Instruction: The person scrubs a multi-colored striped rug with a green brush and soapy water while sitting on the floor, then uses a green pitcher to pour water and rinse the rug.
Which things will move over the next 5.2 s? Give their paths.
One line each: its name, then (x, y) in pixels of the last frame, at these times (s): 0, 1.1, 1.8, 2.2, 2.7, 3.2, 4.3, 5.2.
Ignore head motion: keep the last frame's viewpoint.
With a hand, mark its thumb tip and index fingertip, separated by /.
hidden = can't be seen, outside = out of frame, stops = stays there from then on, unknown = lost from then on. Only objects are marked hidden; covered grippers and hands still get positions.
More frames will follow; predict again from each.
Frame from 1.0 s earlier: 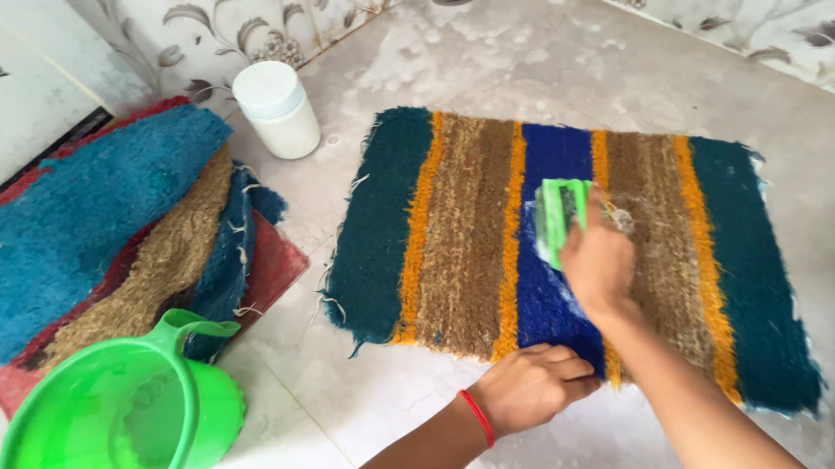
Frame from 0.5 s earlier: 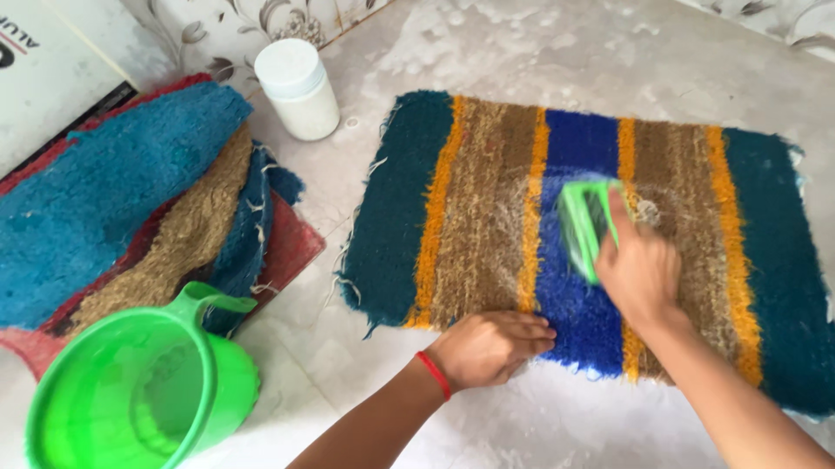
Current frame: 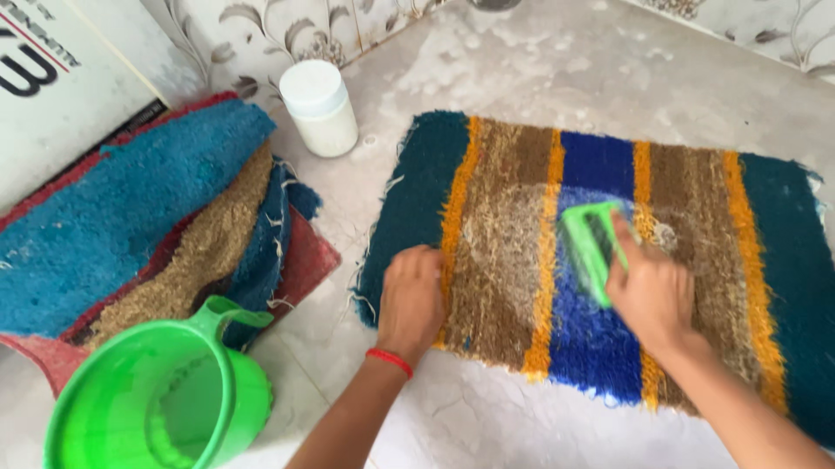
green scrub brush: (595, 248) (474, 287) (611, 213) (621, 308) (672, 301) (572, 255) (706, 342) (833, 373)
left hand: (441, 280)/(446, 260) (385, 261)/(378, 236) (441, 267)/(414, 232) (453, 266)/(427, 229) (536, 246)/(527, 210) (536, 250)/(530, 212) (543, 249)/(535, 212) (546, 246)/(539, 209)
right hand: (612, 253)/(605, 211) (493, 289)/(475, 251) (617, 221)/(618, 184) (636, 318)/(637, 272) (685, 317)/(690, 269) (592, 250)/(586, 223) (704, 342)/(740, 311) (826, 368)/outside

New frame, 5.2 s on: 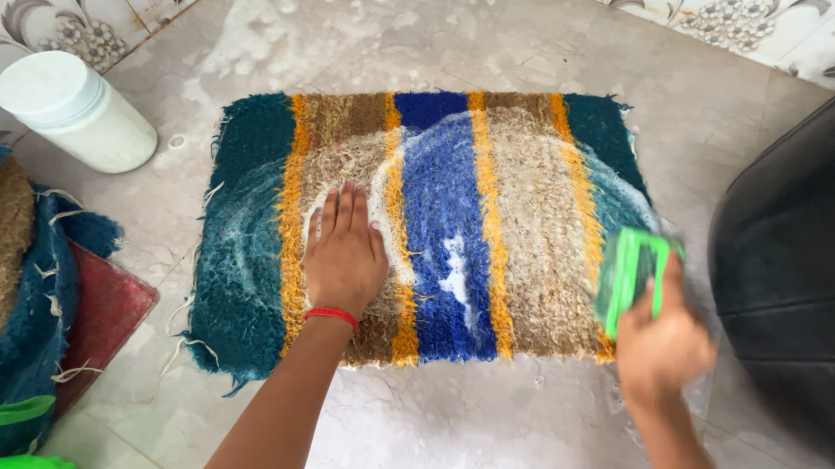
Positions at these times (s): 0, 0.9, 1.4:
green scrub brush: (637, 280) (508, 99) (486, 139)
left hand: (372, 227)/(357, 188) (393, 191)/(389, 163) (393, 192)/(387, 162)
right hand: (632, 277)/(656, 247) (528, 99)/(527, 67) (508, 143)/(507, 109)

